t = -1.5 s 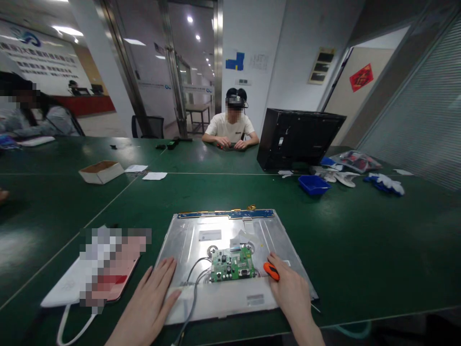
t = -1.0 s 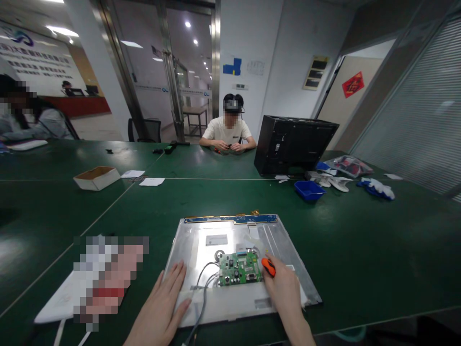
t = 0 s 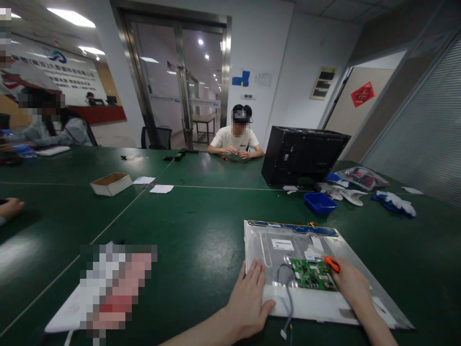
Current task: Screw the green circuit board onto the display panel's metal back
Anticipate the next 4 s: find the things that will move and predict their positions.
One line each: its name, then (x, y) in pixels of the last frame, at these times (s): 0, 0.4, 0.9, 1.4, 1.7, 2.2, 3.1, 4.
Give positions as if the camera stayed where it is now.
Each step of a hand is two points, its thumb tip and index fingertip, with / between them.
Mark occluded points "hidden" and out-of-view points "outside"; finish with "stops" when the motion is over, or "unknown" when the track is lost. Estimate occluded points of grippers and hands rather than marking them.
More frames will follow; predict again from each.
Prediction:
display panel with metal back: (308, 269) (330, 265) (344, 264) (345, 262) (346, 262) (348, 259) (354, 253) (369, 252)
orange-handled screwdriver: (333, 264) (351, 243) (339, 252) (339, 255) (336, 254) (340, 251) (372, 266) (341, 264)
left hand: (277, 305)/(268, 269) (302, 316)/(293, 272) (313, 321)/(309, 273) (314, 316)/(309, 269) (315, 315)/(310, 270) (322, 311)/(315, 268) (335, 300)/(318, 260) (311, 264)/(317, 257)
right hand: (334, 267)/(327, 259) (348, 244)/(347, 241) (329, 253)/(331, 254) (339, 258)/(333, 251) (340, 258)/(333, 253) (343, 254)/(335, 247) (363, 267)/(362, 263) (337, 264)/(342, 267)

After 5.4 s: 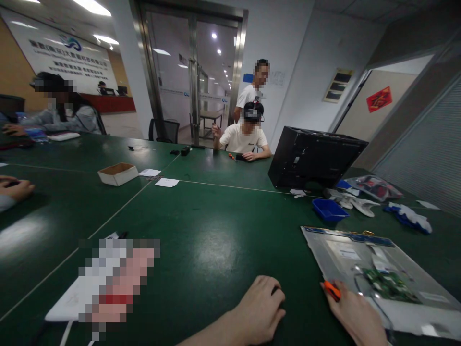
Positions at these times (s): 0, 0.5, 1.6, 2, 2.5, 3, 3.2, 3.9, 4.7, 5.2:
display panel with metal back: (375, 277) (278, 287) (228, 297) (229, 294) stops
green circuit board: (389, 285) (389, 285) (389, 285) (389, 285) (389, 285) (389, 285) (389, 285) (389, 285) (389, 285) (232, 298)
orange-handled screwdriver: (332, 290) (206, 332) (274, 292) (274, 288) (241, 271) (223, 262) (218, 300) (192, 327) (223, 261) (257, 281)
left hand: (285, 317)/(286, 305) (243, 262)/(248, 248) (197, 267)/(204, 262) (188, 287)/(197, 285) (199, 278)/(203, 284) (206, 264)/(207, 268) (194, 296)/(195, 303) (175, 344)/(183, 330) (187, 304)/(189, 309) (207, 307)/(215, 287)
right hand: (319, 291)/(322, 288) outside/(210, 308) (271, 291)/(265, 278) (277, 292)/(267, 287) (249, 273)/(235, 270) (223, 269)/(218, 264) (223, 300)/(212, 295) (196, 322)/(197, 316) (226, 264)/(224, 262) (254, 284)/(246, 278)

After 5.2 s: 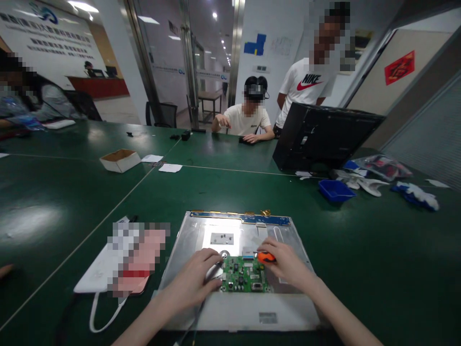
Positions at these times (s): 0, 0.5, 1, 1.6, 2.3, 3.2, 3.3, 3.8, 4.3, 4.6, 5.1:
display panel with metal back: (238, 267) (238, 267) (238, 267) (238, 267) (238, 267) (242, 267) (242, 267) (245, 262) stops
green circuit board: (244, 274) (250, 275) (250, 262) (251, 268) (250, 278) (252, 276) (252, 276) (254, 269) stops
orange-handled screwdriver: (267, 258) (272, 291) (276, 251) (278, 260) (270, 297) (298, 285) (297, 284) (297, 274) (299, 275) (330, 269) (296, 250)
left hand: (219, 281)/(226, 263) (226, 278)/(229, 268) (229, 255)/(228, 261) (228, 261)/(229, 265) (224, 287)/(229, 267) (227, 288)/(234, 258) (227, 287)/(234, 257) (230, 276)/(236, 252) (230, 278)/(236, 254) (229, 260)/(233, 246) (229, 240)/(234, 230)
right hand: (263, 261)/(256, 255) (279, 298)/(260, 284) (264, 256)/(269, 265) (266, 263)/(271, 272) (283, 308)/(260, 287) (299, 287)/(287, 265) (298, 285)/(286, 264) (297, 275)/(287, 257) (299, 275)/(288, 257) (306, 257)/(295, 254) (291, 235)/(279, 255)

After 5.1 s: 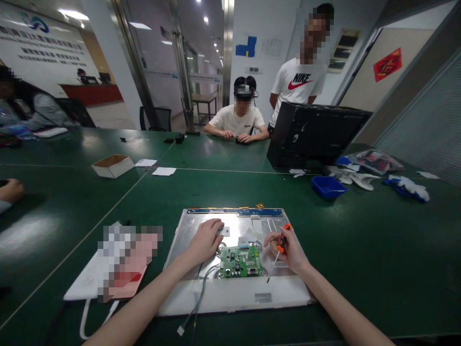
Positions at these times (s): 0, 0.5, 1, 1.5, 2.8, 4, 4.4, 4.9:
orange-handled screwdriver: (283, 241) (267, 230) (268, 231) (268, 231) (248, 208) (232, 221) stops
left hand: (220, 236)/(225, 226) (224, 233)/(228, 225) (219, 231)/(222, 233) (224, 240)/(226, 240) (226, 244)/(227, 245) stops
right hand: (278, 227)/(267, 246) (267, 213)/(256, 234) (268, 214)/(255, 232) (268, 214)/(255, 231) (235, 208)/(244, 209) (229, 228)/(227, 218) (228, 229)/(225, 219) (223, 227)/(227, 216)

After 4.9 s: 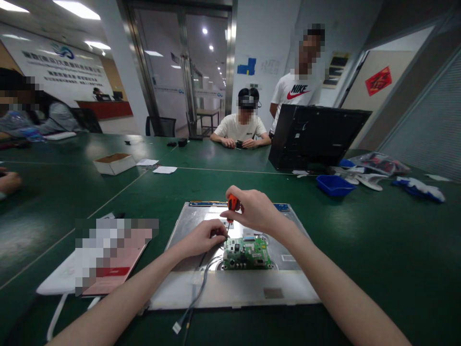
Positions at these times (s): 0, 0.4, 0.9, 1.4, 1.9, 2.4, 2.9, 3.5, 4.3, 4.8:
right hand: (224, 214)/(228, 202) (232, 215)/(227, 206) (228, 214)/(224, 204) (231, 215)/(227, 205) (233, 216)/(228, 208) (234, 218)/(230, 212) (233, 219)/(232, 211) (236, 219)/(232, 212) stops

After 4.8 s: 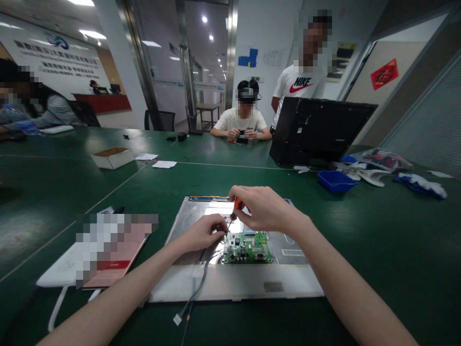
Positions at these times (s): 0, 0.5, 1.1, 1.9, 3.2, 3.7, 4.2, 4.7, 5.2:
right hand: (238, 211)/(233, 205) (240, 212)/(235, 207) (233, 210)/(234, 205) (234, 209)/(233, 205) (236, 215)/(234, 209) (229, 214)/(235, 207) (238, 213)/(234, 207) (230, 214)/(235, 208) (231, 217)/(235, 209)

